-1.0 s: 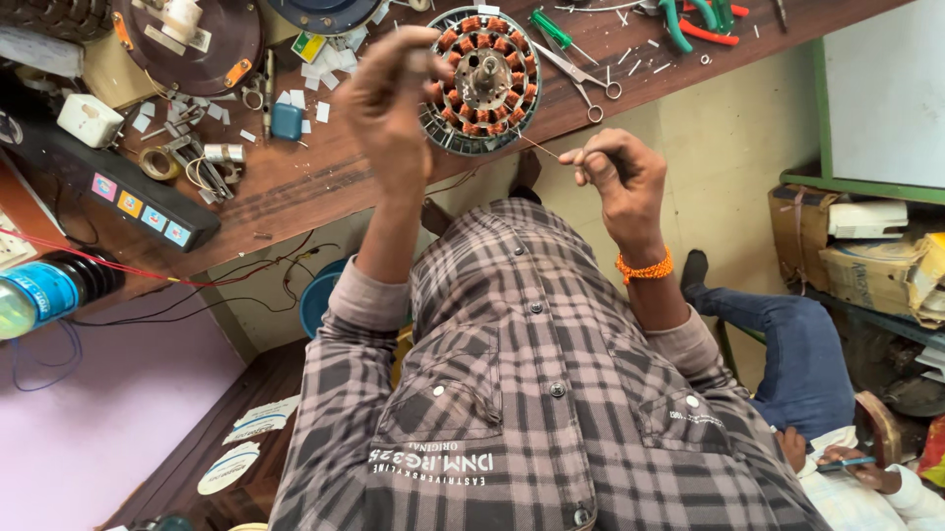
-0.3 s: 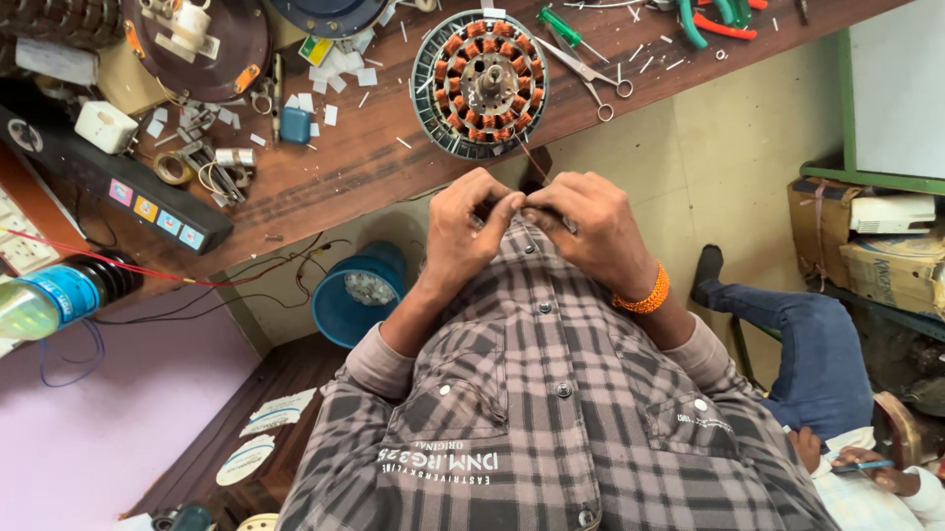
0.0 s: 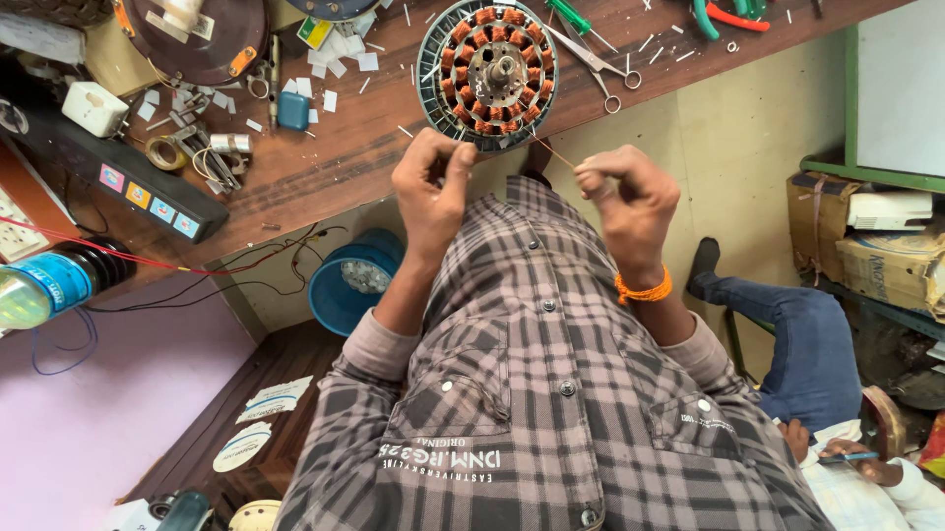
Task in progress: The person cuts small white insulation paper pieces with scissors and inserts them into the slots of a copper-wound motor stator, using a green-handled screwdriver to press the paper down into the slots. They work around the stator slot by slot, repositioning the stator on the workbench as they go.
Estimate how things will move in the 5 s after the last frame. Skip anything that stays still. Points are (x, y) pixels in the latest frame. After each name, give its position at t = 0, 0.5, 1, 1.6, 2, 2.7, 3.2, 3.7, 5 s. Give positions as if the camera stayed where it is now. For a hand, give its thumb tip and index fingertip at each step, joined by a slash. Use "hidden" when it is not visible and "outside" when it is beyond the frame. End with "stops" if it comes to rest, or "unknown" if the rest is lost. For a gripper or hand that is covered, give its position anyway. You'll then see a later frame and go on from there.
thin copper wire strand: (558, 155) (539, 143) (540, 134) (537, 134) hidden hidden hidden hidden hidden
left hand: (468, 145)/(467, 158) (525, 138)/(516, 102) (532, 137)/(510, 126) (530, 138)/(517, 117) (531, 136)/(531, 114) (531, 136)/(529, 123) (532, 137)/(529, 124) (529, 134)/(528, 122) (535, 130)/(531, 121)
right hand: (578, 173)/(583, 168) (558, 138)/(553, 150) (550, 132)/(548, 148) (545, 132)/(547, 148) (541, 133)/(542, 146) (546, 123)/(543, 137) (541, 211)/(529, 166) (552, 155)/(553, 112) (540, 204)/(540, 178)

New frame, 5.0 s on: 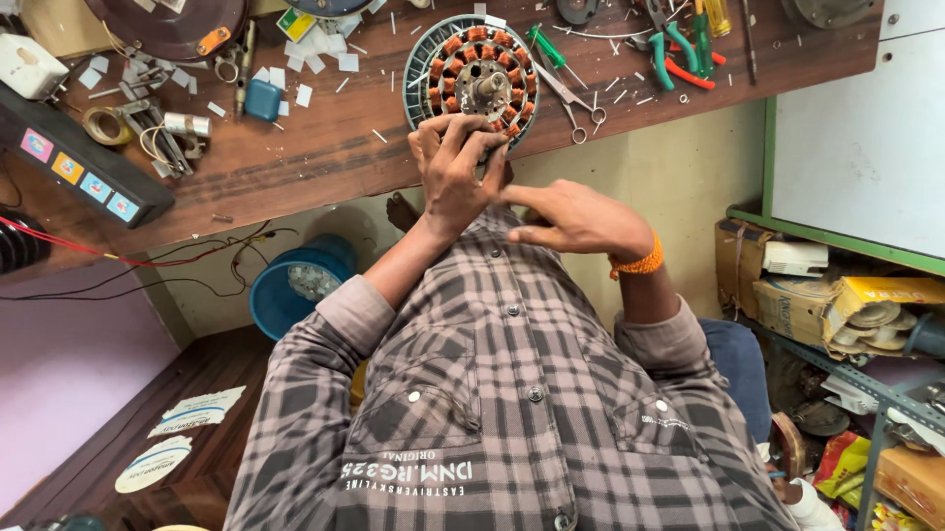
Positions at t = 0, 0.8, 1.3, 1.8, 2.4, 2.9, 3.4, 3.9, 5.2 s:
copper-wound motor stator: (475, 84) (476, 82) (475, 82) (475, 80) (467, 86) (458, 85) (462, 86) (481, 60) (482, 68)
left hand: (503, 150)/(501, 141) (504, 150)/(502, 138) (507, 146)/(502, 139) (509, 147)/(502, 137) (491, 150)/(488, 141) (432, 131)/(427, 128) (401, 106)/(416, 97) (450, 117)/(448, 92) (485, 132)/(494, 115)
right hand: (504, 221)/(505, 196) (517, 211)/(503, 166) (574, 136)/(565, 130) (519, 145)/(522, 132) (602, 95)/(605, 93) (475, 115)/(484, 92) (588, 94)/(584, 95) (565, 119)/(567, 121) (584, 123)/(581, 127)

